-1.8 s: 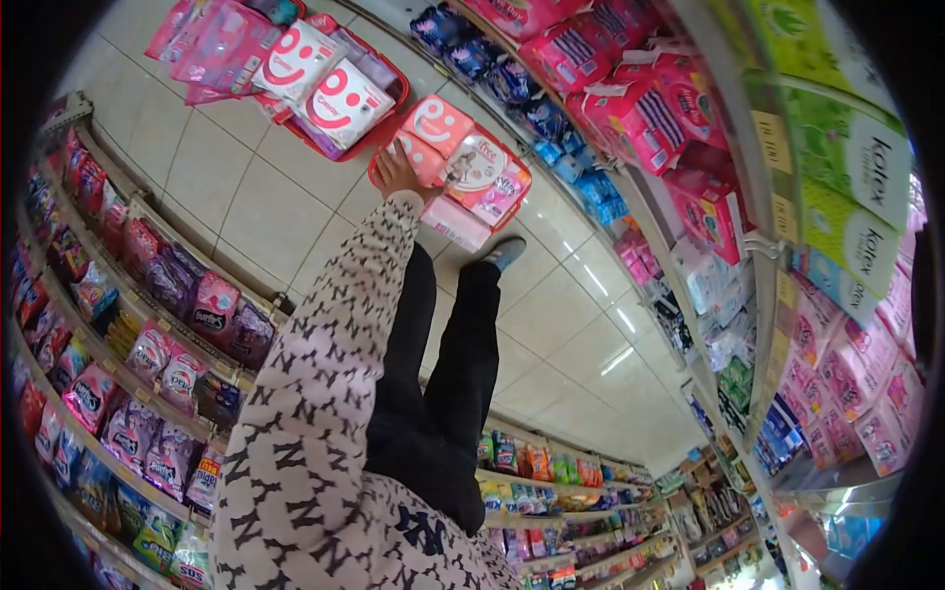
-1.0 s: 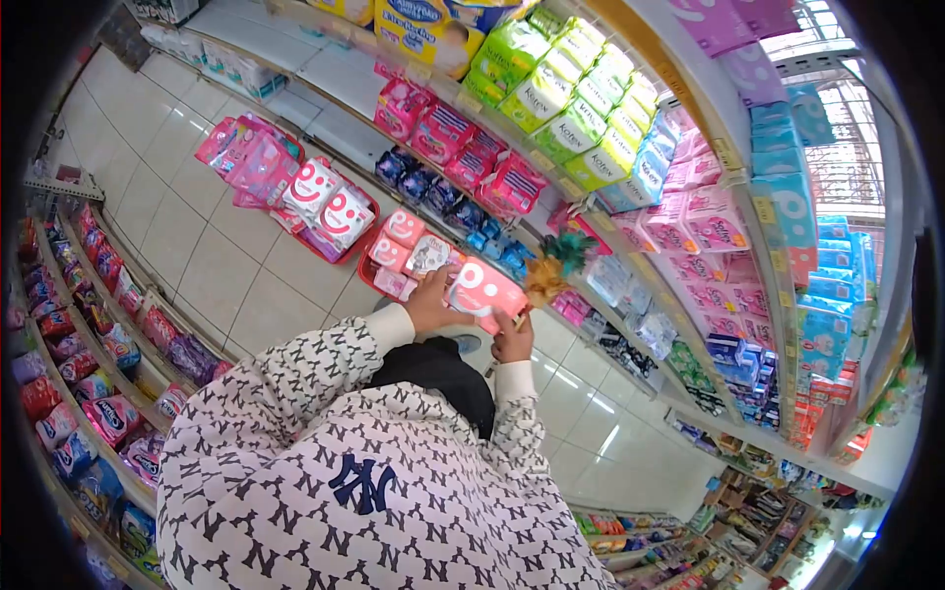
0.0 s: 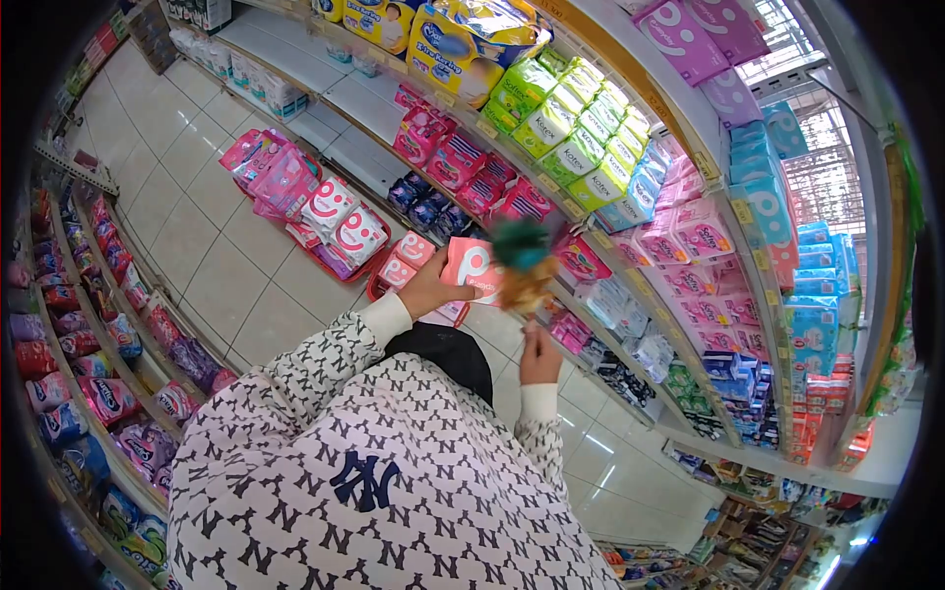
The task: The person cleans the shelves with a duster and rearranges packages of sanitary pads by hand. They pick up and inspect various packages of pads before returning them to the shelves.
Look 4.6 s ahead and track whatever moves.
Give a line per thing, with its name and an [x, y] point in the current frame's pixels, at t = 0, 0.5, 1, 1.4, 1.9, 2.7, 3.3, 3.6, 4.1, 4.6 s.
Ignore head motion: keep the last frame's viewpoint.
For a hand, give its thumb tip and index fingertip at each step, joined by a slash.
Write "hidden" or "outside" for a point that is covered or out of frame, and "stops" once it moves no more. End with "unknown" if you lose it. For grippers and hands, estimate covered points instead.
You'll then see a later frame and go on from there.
green and tan feather duster: [526, 276] [579, 262] [538, 257] [568, 270] [577, 287] [686, 324] [679, 308] [744, 341] [848, 309] [834, 258]
coral Easyday pad pack: [475, 270] [447, 262] [454, 266] [489, 313] [508, 310] [642, 352] [648, 314] [733, 343] [806, 274] [795, 262]
left hand: [480, 293]/[472, 253] [435, 269]/[432, 239] [442, 306]/[436, 251] [467, 352]/[489, 318] [502, 350]/[496, 285] [622, 384]/[665, 347] [652, 340]/[666, 303] [745, 312]/[735, 292] [828, 272]/[806, 262] [797, 270]/[822, 261]
right hand: [532, 330]/[527, 333] [563, 318]/[548, 316] [548, 321]/[540, 322] [539, 316]/[511, 311] [560, 341]/[558, 328] [670, 368]/[653, 361] [675, 359]/[677, 351] [733, 370]/[760, 352] [812, 312]/[816, 297] [799, 287]/[799, 269]

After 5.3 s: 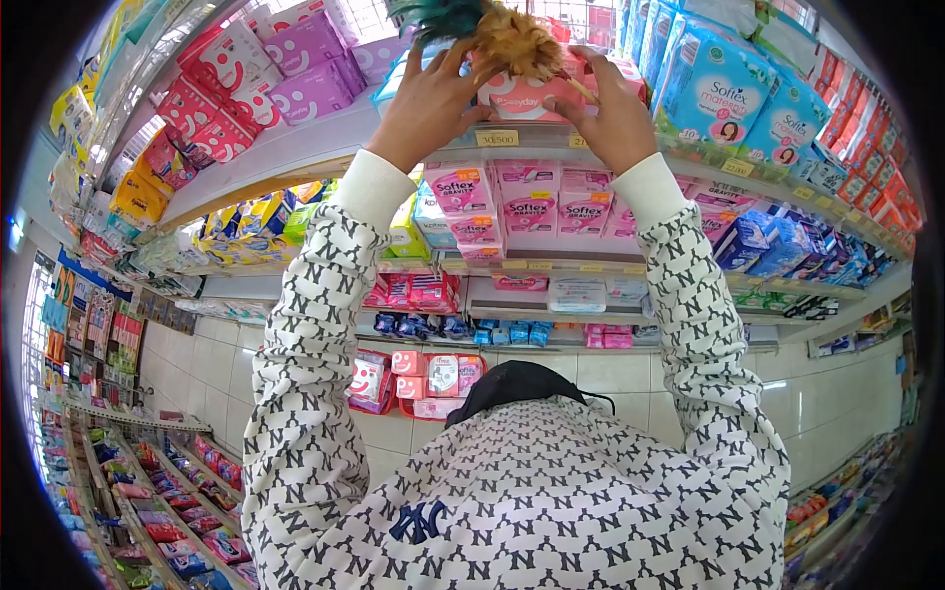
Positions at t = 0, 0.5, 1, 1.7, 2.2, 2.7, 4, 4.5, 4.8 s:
green and tan feather duster: [505, 37] [497, 49] [501, 84] [623, 18] [591, 25] [571, 36] [538, 530] [475, 369] [441, 320]
coral Easyday pad pack: [409, 363] [409, 363] [409, 363] [409, 363] hidden hidden [408, 362] [450, 410] [416, 370]
left hand: [490, 110]/[493, 59] [483, 111]/[484, 64] [478, 118]/[483, 84] [397, 90]/[380, 76] [397, 90]/[403, 94] [379, 41]/[433, 64] [419, 369]/[390, 359] [454, 443]/[414, 400] [389, 392]/[395, 369]
right hand: [550, 103]/[577, 53] [550, 105]/[573, 54] [565, 99]/[559, 64] [584, 94]/[587, 74] [574, 101]/[575, 89] [557, 99]/[565, 107] [526, 561]/[531, 565] [451, 423]/[474, 404] [421, 385]/[433, 367]

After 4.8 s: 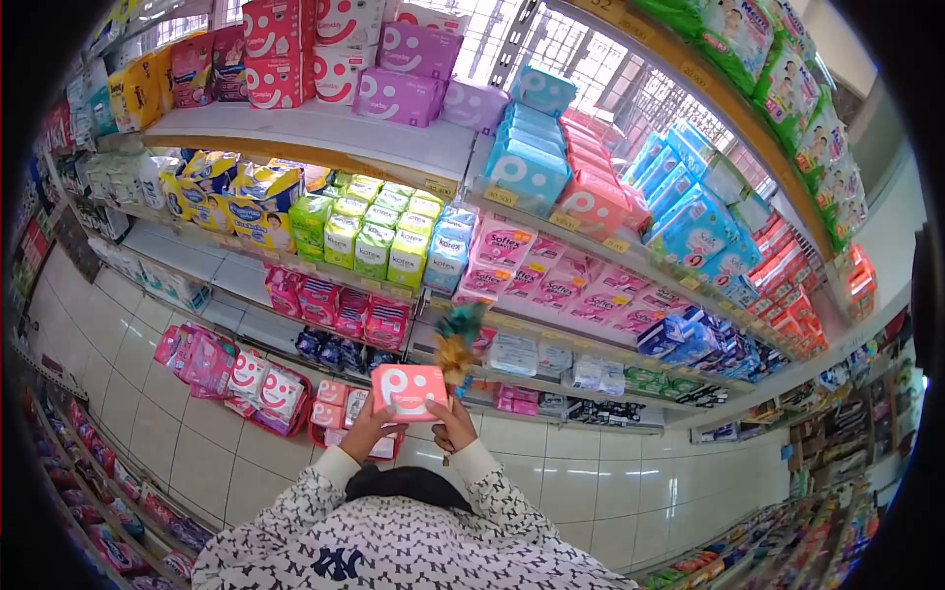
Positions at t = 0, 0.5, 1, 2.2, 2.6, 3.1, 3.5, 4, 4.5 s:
green and tan feather duster: [456, 348] [424, 320] [410, 304] [404, 341] [338, 361] [393, 347] [490, 318] [532, 294] [529, 307]
coral Easyday pad pack: [409, 392] [366, 361] [365, 357] [376, 383] [328, 386] [369, 379] [437, 378] [469, 310] [562, 127]
left hand: [393, 408]/[389, 388] [352, 386]/[335, 342] [343, 373]/[332, 334] [341, 435]/[317, 359] [337, 413]/[317, 361] [369, 402]/[348, 346] [443, 390]/[417, 340] [482, 328]/[473, 279] [578, 105]/[540, 92]
right hand: [428, 405]/[433, 391] [441, 374]/[440, 367] [416, 369]/[411, 368] [386, 380]/[386, 378] [375, 413]/[380, 407] [421, 397]/[423, 394] [467, 373]/[467, 365] [568, 334]/[559, 340] [552, 346]/[543, 355]

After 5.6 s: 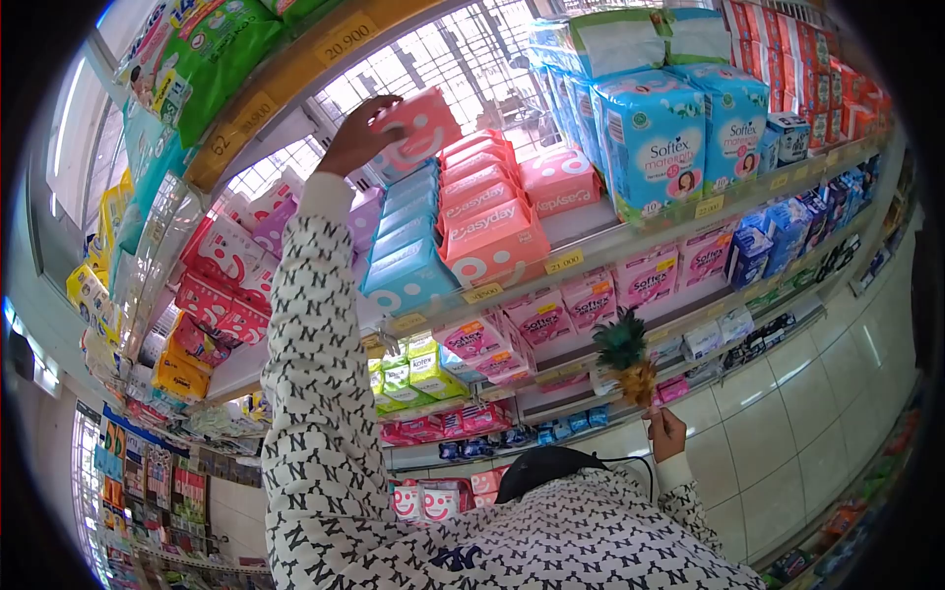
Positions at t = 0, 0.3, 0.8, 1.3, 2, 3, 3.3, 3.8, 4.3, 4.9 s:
green and tan feather duster: [632, 369] [644, 359] [668, 360] [663, 363] [661, 369] [709, 498] [657, 546] [443, 512] [398, 458] [401, 508]
coral Easyday pad pack: [416, 128] [457, 113] [456, 122] [457, 123] [460, 136] stops
coral Easyday pad pack: hidden hidden hidden hidden hidden [470, 511] [472, 514] [451, 541] [399, 512] [379, 525]
left hand: [407, 133]/[399, 100] [445, 113]/[442, 88] [445, 124]/[443, 100] [448, 105]/[440, 83] [396, 132]/[393, 122] [493, 518]/[471, 521] [490, 505]/[462, 508] [456, 540]/[447, 537] [386, 525]/[396, 510] [391, 522]/[378, 504]
right hand: [654, 409]/[644, 421] [666, 400]/[657, 412] [680, 404]/[667, 416] [675, 406]/[662, 417] [674, 413]/[660, 424] [702, 550]/[721, 538] [661, 577]/[668, 578] [459, 551]/[464, 529] [416, 499]/[426, 491] [429, 515]/[432, 507]

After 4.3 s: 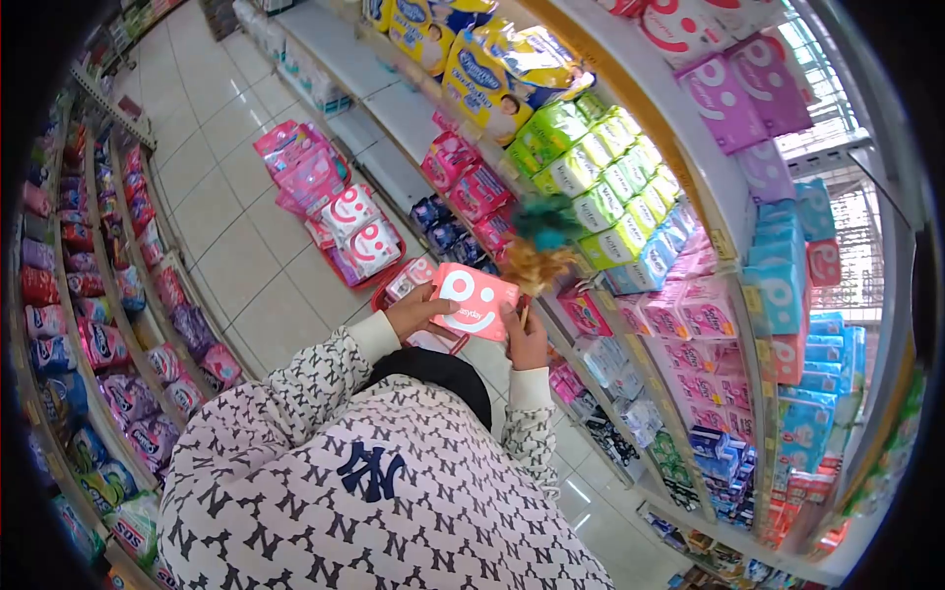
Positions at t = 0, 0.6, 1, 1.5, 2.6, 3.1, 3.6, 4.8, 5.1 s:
green and tan feather duster: [537, 255] [467, 290] [494, 288] [551, 294] [488, 291] [563, 281] [514, 291] [679, 302] [662, 326]
coral Easyday pad pack: [474, 301] [422, 278] [441, 289] [482, 322] [453, 300] [491, 320] [466, 295] [598, 352] [592, 365]
left hand: [455, 305]/[462, 287] [444, 294]/[444, 253] [426, 317]/[439, 269] [450, 349]/[487, 319] [465, 329]/[453, 260] [481, 366]/[472, 281] [458, 317]/[456, 280] [620, 363]/[617, 323] [609, 373]/[618, 326]
right hand: [505, 310]/[507, 305] [500, 340]/[501, 329] [512, 346]/[510, 336] [537, 323]/[506, 324] [513, 346]/[511, 339] [525, 329]/[518, 321] [523, 346]/[519, 342] [646, 375]/[654, 349] [636, 396]/[652, 372]

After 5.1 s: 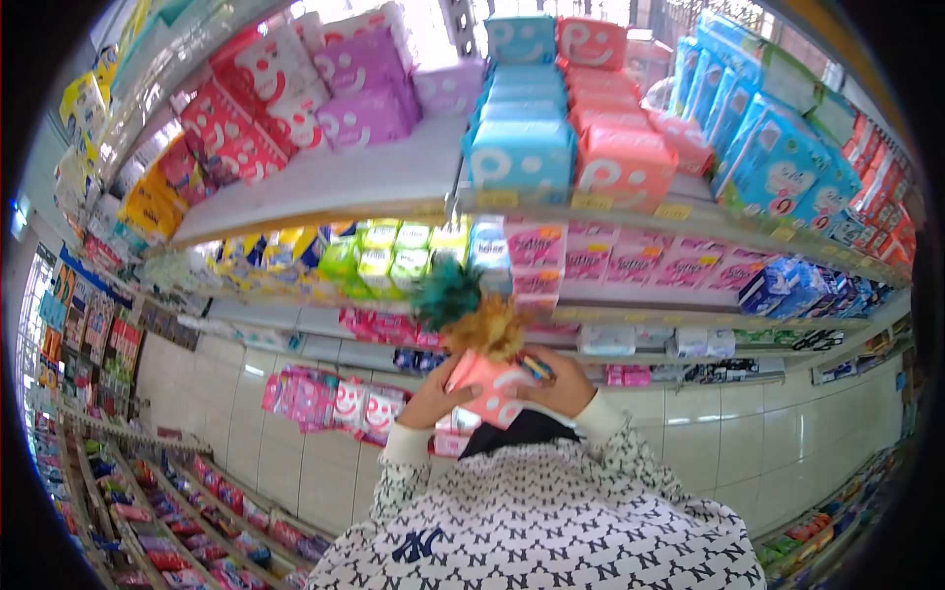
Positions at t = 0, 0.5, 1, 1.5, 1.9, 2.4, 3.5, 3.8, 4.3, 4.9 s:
green and tan feather duster: [475, 317] [718, 329] [739, 363] [735, 347] [713, 355] [588, 464] [417, 417] [364, 393] [359, 420] [356, 447]
coral Easyday pad pack: [490, 386] [621, 170] [599, 48] [607, 53] [614, 50] [570, 66] stops
coral Easyday pad pack: hidden [436, 405] [436, 405] [436, 405] [436, 405] [436, 405] [395, 445] [364, 437] [337, 448] [328, 423]
left hand: [477, 389]/[467, 346] [650, 172]/[641, 97] [606, 36]/[621, 23] [613, 50]/[629, 30] [615, 38]/[621, 17] [400, 421]/[396, 420] [407, 453]/[378, 436] [349, 454]/[352, 436] [345, 451]/[334, 429] [342, 464]/[315, 439]
right hand: [515, 387]/[520, 352] [645, 359]/[646, 340] [681, 378]/[688, 370] [678, 370]/[684, 363] [689, 398]/[673, 394] [601, 483]/[602, 489] [415, 454]/[431, 432] [366, 435]/[377, 424] [398, 440]/[403, 433] [394, 458]/[402, 454]

